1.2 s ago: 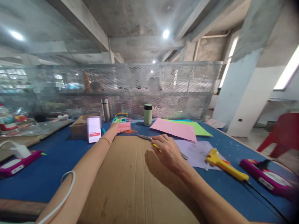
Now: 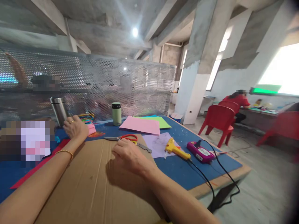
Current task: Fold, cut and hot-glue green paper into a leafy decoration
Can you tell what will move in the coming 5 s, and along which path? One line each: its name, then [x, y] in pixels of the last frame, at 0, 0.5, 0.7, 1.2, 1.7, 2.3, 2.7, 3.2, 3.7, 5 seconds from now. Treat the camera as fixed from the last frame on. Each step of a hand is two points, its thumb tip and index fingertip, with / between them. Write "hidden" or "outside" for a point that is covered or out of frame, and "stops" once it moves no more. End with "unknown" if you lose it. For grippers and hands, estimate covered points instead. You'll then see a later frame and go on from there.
small pink paper bag: [91, 129] [84, 130] stops
pink paper sheet: [141, 125] [144, 125] [143, 123] [147, 112] [147, 119] [141, 120] [142, 120] [146, 120] [147, 121] [139, 123]
light green paper sheet: [161, 122] [161, 122] [161, 122] [150, 119] hidden hidden hidden hidden hidden [135, 131]
left hand: [84, 123]/[80, 118] [132, 129]/[137, 126] [135, 126]/[138, 127] [137, 119]/[136, 116] [135, 122]/[134, 124] [142, 126]/[144, 125] [146, 128]/[144, 126] [143, 124]/[145, 125] [144, 127]/[144, 126] [125, 127]/[126, 130]
right hand: [115, 152]/[117, 159] [120, 144]/[114, 148] [120, 146]/[114, 150] [117, 151]/[113, 157] [116, 155]/[115, 162] [116, 156]/[115, 163] [117, 157]/[116, 163] [120, 153]/[118, 160] [118, 152]/[118, 160] [131, 134]/[133, 123]

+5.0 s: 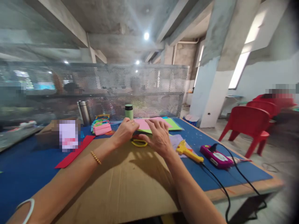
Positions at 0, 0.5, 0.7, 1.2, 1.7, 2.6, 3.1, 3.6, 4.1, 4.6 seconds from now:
light green paper sheet: [146, 131] [121, 150] [115, 160] [105, 179] [110, 176] [118, 163] [118, 163] [118, 163] [119, 163] [118, 170]
left hand: [136, 128]/[137, 131] [95, 159]/[101, 164] [105, 181]/[113, 178] [90, 216]/[106, 209] [86, 197]/[98, 191] [97, 161]/[95, 148] [98, 158]/[97, 150] [99, 158]/[98, 152] [99, 161]/[97, 160] [97, 167]/[98, 162]
right hand: [142, 134]/[144, 124] [146, 162]/[145, 167] [125, 188]/[128, 193] [136, 203]/[128, 199] [139, 187]/[138, 185] [138, 153]/[140, 150] [139, 152]/[140, 149] [139, 151]/[140, 148] [138, 151]/[139, 150] [138, 159]/[140, 158]

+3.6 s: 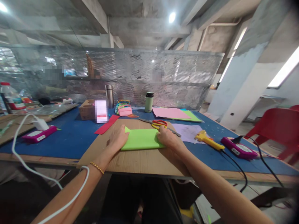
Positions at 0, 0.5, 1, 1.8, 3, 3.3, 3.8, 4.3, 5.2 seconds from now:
left hand: [128, 133]/[126, 128] [128, 134]/[125, 135] [127, 139]/[126, 136] [125, 137]/[125, 134] [125, 137]/[122, 138] [128, 136]/[130, 134] [134, 140]/[136, 138] [134, 141]/[136, 137] [140, 142]/[140, 140]
right hand: [161, 133]/[161, 132] [160, 133]/[160, 133] [160, 139]/[161, 139] [159, 138]/[161, 137] [160, 139]/[161, 138] [159, 138]/[161, 138] [152, 137]/[151, 139] [145, 151]/[142, 146] [150, 169]/[154, 150]

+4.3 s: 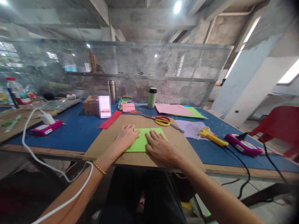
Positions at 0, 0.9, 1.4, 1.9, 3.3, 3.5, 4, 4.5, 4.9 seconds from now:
left hand: [138, 136]/[139, 133] [143, 137]/[143, 136] [146, 166]/[139, 144] [144, 152]/[145, 155] [132, 140]/[131, 130] [132, 139]/[130, 128] [132, 139]/[130, 132] [133, 139]/[133, 138] [134, 139]/[132, 138]
right hand: [149, 146]/[146, 141] [153, 163]/[157, 145] [152, 168]/[157, 145] [165, 151]/[164, 154] unknown

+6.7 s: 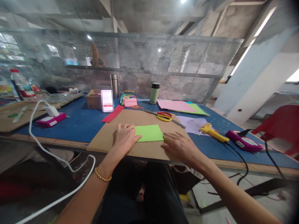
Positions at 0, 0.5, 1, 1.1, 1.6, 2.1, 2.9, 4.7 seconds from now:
light green paper sheet: [147, 133] [147, 132] [147, 133] [146, 133] [149, 128] [149, 126] stops
left hand: [140, 135]/[135, 134] [140, 134]/[135, 133] [138, 133]/[137, 131] [137, 132]/[136, 130] [136, 129]/[134, 133] [139, 132]/[137, 134] [137, 135]/[139, 135] [135, 137]/[140, 130]
right hand: [162, 144]/[161, 140] [161, 137]/[157, 140] [161, 138]/[158, 141] [162, 137]/[158, 141] [164, 136]/[159, 135] [164, 136]/[157, 131] [162, 139]/[158, 136] unknown

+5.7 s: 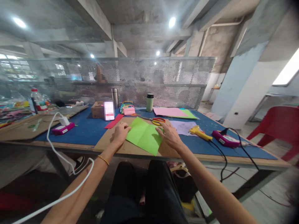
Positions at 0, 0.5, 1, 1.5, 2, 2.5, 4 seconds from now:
light green paper sheet: [145, 135] [141, 125] [141, 138] [141, 133] [142, 133] [143, 134] [146, 138]
left hand: [130, 128]/[129, 130] [131, 122]/[130, 120] [128, 146]/[130, 146] [127, 135]/[125, 139] [125, 136]/[125, 136] [131, 138]/[133, 141] [133, 145]/[130, 137]

